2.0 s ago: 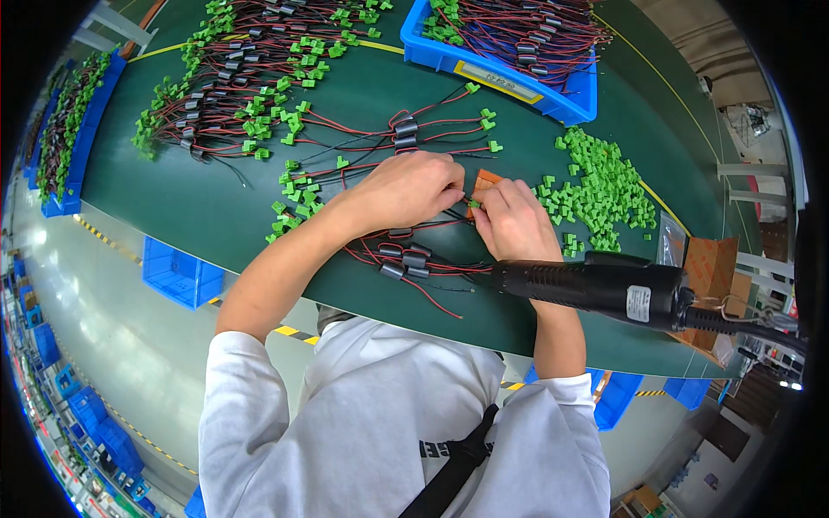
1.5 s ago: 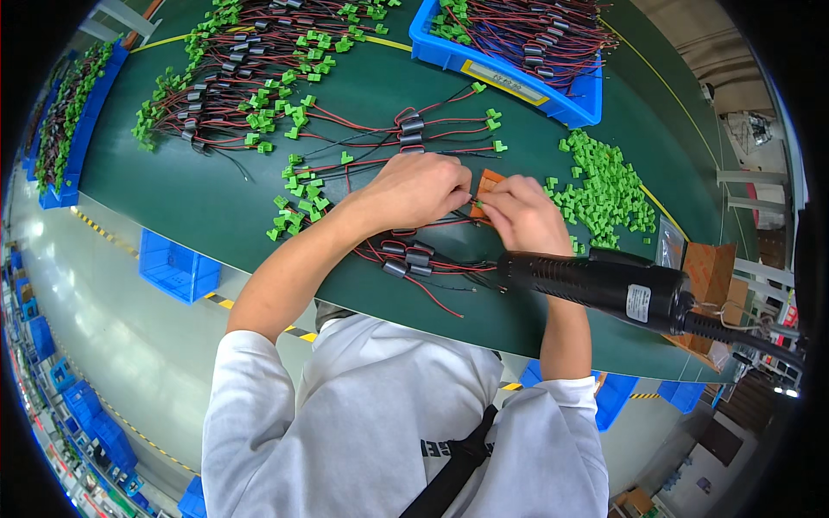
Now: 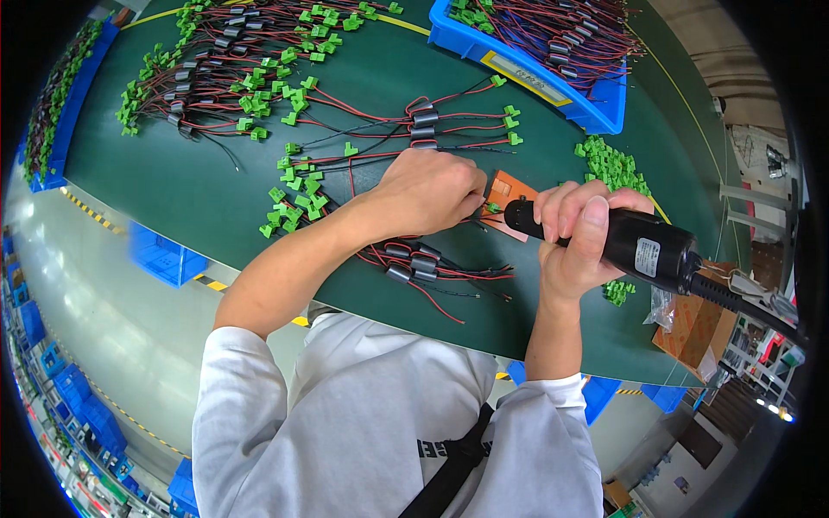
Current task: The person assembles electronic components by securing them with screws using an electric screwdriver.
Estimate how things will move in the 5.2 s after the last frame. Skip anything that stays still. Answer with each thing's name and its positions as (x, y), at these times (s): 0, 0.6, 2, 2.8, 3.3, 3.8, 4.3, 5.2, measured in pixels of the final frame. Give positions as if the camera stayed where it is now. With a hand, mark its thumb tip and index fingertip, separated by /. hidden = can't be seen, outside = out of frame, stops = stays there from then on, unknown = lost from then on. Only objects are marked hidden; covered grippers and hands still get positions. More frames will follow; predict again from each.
black electric screwdriver: (606, 238) (612, 243) (671, 231) (626, 288) stops
red and black cable with ferrite core: (477, 207) (477, 207) (403, 174) (423, 128) stops
red and black cable with ferrite core: (409, 231) (409, 231) (409, 231) (468, 188) (456, 197) (461, 184) (462, 189) (466, 192)
small green terminal connector: (492, 207) (491, 207) (489, 205) (506, 135) stops
small green terminal connector: hidden hidden hidden hidden (564, 179) (527, 189) (516, 196) (502, 206)
left hand: (474, 199)/(464, 196) (471, 196)/(462, 196) (394, 190)/(409, 162) (462, 197)/(467, 188) (470, 208)/(466, 193) (486, 198)/(479, 190) (490, 202)/(483, 201) (482, 201)/(477, 198)
right hand: (584, 199)/(615, 197) (600, 213)/(634, 200) (676, 201)/(693, 190) (565, 191)/(570, 176) (563, 186)/(560, 169) (522, 198)/(525, 180) (509, 203)/(516, 186) (503, 214)/(507, 197)

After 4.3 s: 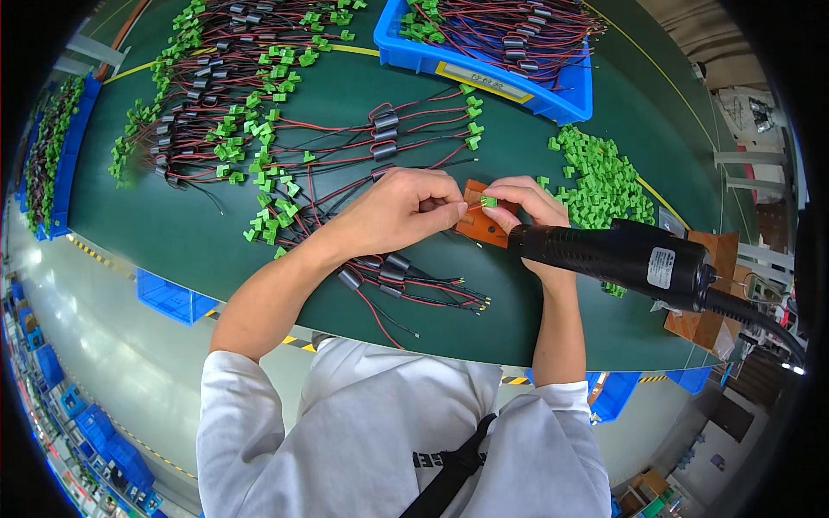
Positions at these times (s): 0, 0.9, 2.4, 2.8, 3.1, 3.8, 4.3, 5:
black electric screwdriver: (614, 258) (614, 258) (593, 232) (588, 227) (579, 225) (584, 221) (577, 213) (643, 196)
red and black cable with ferrite core: (430, 205) (435, 207) (456, 218) (456, 219) (457, 217) (458, 218) (457, 217) (411, 177)
small green terminal connector: (488, 202) (477, 214) (471, 220) (472, 219) (472, 219) (473, 220) (470, 220) (450, 119)
left hand: (461, 213)/(455, 213) (454, 213)/(449, 211) (448, 214)/(442, 209) (450, 213)/(442, 210) (452, 212)/(441, 210) (450, 213)/(441, 209) (448, 214)/(441, 208) (384, 247)/(394, 221)
right hand: (483, 210)/(486, 192) (479, 222)/(480, 204) (554, 202)/(591, 173) (544, 200)/(579, 178) (517, 197)/(559, 181) (529, 190)/(572, 168) (498, 186)/(547, 161) (630, 165)/(649, 145)

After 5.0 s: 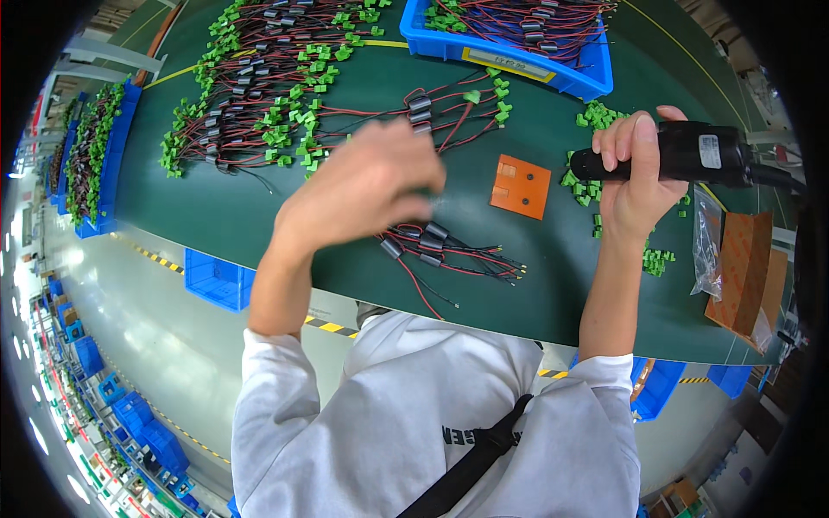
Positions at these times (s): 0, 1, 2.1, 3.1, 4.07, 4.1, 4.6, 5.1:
black electric screwdriver: (661, 154) (646, 253) stops
red and black cable with ferrite core: (440, 150) (413, 135) stops
red and black cable with ferrite core: (437, 231) (411, 163) (480, 180) (468, 178) (466, 176) (465, 176) (489, 189) (490, 193)
small green terminal connector: (471, 96) (491, 103) (491, 103) (491, 103) (491, 103) (491, 103) (491, 103) hidden
small green terminal connector: hidden (567, 156) (528, 165) (519, 170) (520, 171) (519, 171) (502, 192) (501, 194)
left hand: (420, 217)/(427, 192) (404, 168)/(419, 161) (485, 187)/(487, 177) (486, 181)/(482, 179) (484, 178)/(482, 175) (484, 178)/(482, 175) (480, 189)/(477, 183) (483, 192)/(477, 187)
right hand: (642, 123)/(658, 103) (571, 160)/(563, 140) (524, 171)/(519, 145) (521, 180)/(517, 158) (523, 180)/(518, 159) (524, 180)/(519, 160) (508, 199)/(506, 183) (636, 210)/(620, 149)

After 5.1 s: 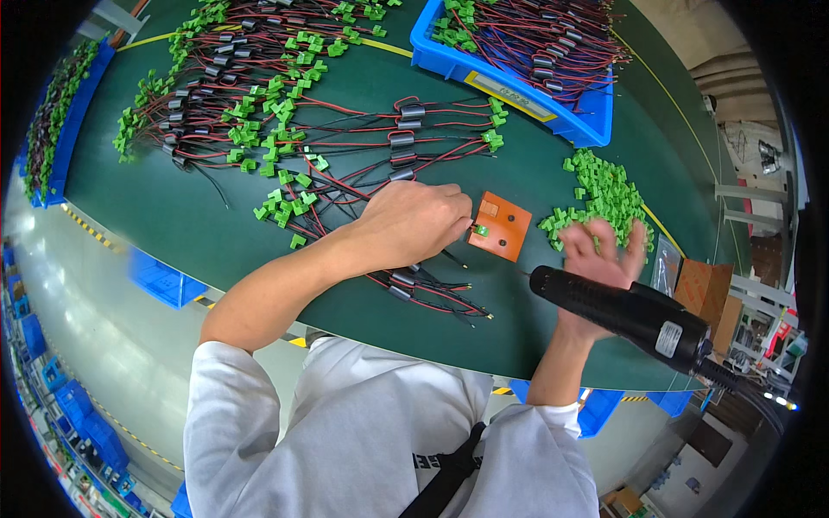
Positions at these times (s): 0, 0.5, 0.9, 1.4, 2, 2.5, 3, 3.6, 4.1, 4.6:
black electric screwdriver: (624, 311) (614, 276) (597, 252) (589, 250) (596, 254) (593, 234) (593, 240) (684, 254) (650, 322) (650, 322)
red and black cable with ferrite core: (469, 227) (471, 226) (472, 227) (474, 227) (474, 229) (474, 227) (472, 225) (407, 176) stops
red and black cable with ferrite core: (413, 264) (413, 264) (413, 264) (413, 264) (413, 264) (413, 264) (413, 264) (413, 264) (406, 280) (429, 291)
small green terminal connector: (482, 231) (483, 230) (482, 231) (484, 231) (483, 232) (483, 231) (483, 231) (506, 163) stops
left hand: (464, 226)/(457, 220) (465, 221)/(452, 220) (466, 222)/(453, 220) (467, 222)/(452, 220) (463, 223)/(456, 217) (466, 219)/(453, 217) (466, 222)/(466, 215) (410, 182)/(424, 159) (389, 296)/(407, 283) (392, 297)/(421, 297)
right hand: (622, 276)/(615, 212) (599, 260)/(625, 228) (574, 231)/(598, 214) (549, 224)/(581, 215) (578, 235)/(607, 209) (551, 206)/(587, 195) (537, 206)/(572, 193) (675, 210)/(681, 183) (622, 196)/(611, 156) (554, 218)/(559, 204)

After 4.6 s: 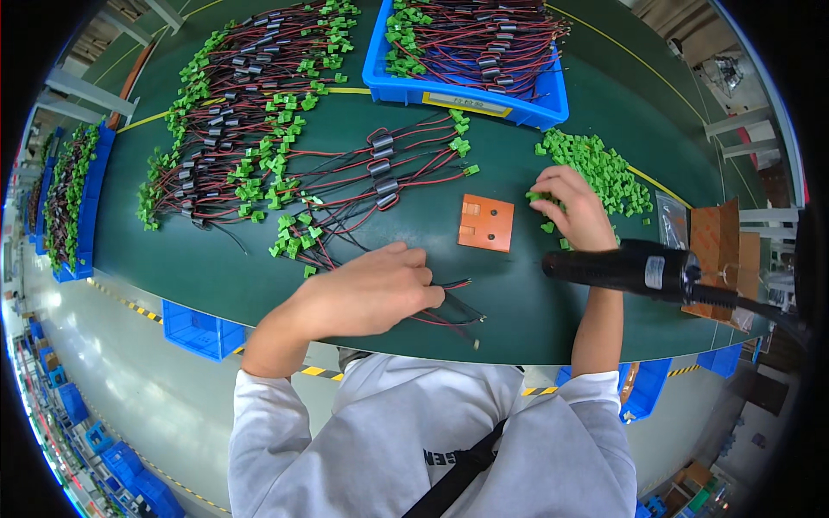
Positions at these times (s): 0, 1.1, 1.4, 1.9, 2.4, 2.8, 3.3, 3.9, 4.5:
red and black cable with ferrite core: (434, 293) (453, 226) (446, 227) (440, 213) (441, 217) (438, 220) stops
small green terminal connector: (535, 197) (496, 201) (492, 214) (503, 198) (502, 199) (498, 202) (495, 205) (496, 206) (481, 218)
left hand: (402, 305)/(427, 300) (466, 233)/(465, 226) (463, 233)/(456, 230) (461, 215)/(452, 215) (462, 221)/(460, 214) (461, 220)/(462, 220) (462, 220)/(461, 216) (462, 223)/(456, 220) (457, 225)/(450, 224)
right hand: (540, 202)/(540, 187) (492, 212)/(486, 194) (490, 224)/(483, 206) (497, 208)/(502, 190) (495, 211)/(499, 191) (494, 212)/(491, 189) (492, 214)/(488, 194) (492, 214)/(489, 193) (483, 225)/(481, 207)

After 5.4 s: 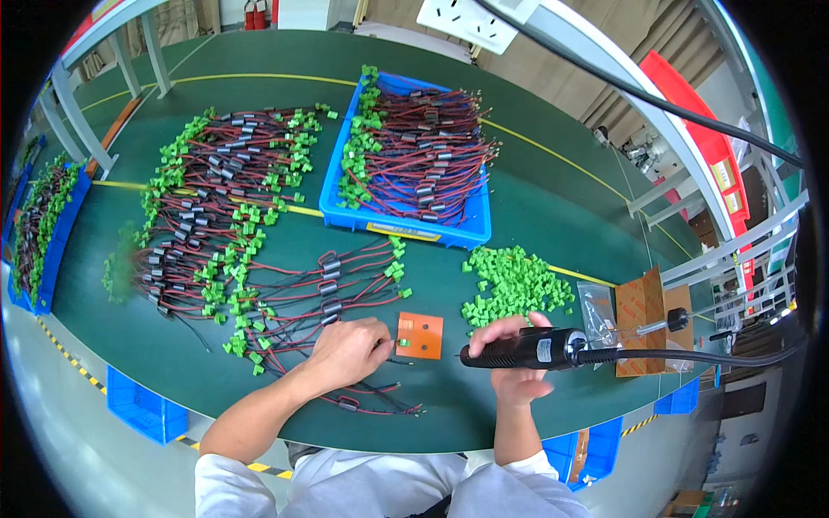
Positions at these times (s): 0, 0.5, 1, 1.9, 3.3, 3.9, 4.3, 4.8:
black electric screwdriver: (526, 350) (506, 324) (460, 333) (446, 336) (454, 320) (503, 329) stops
red and black cable with ferrite core: (392, 343) (401, 335) (401, 339) (402, 340) (403, 329) (404, 327) (413, 327) (414, 323)
small green terminal connector: (403, 343) (411, 336) (409, 339) (410, 341) (414, 330) (416, 330) (428, 330) (430, 325)
left hand: (389, 345)/(382, 343) (394, 335)/(387, 334) (394, 336)/(389, 335) (393, 341)/(387, 339) (398, 327)/(391, 325) (409, 334)/(396, 330) stops
right hand: (542, 369)/(531, 305) (476, 306)/(500, 284) (456, 312)/(474, 295) (447, 316)/(464, 302) (432, 287)/(445, 280) (494, 274)/(507, 274) stops

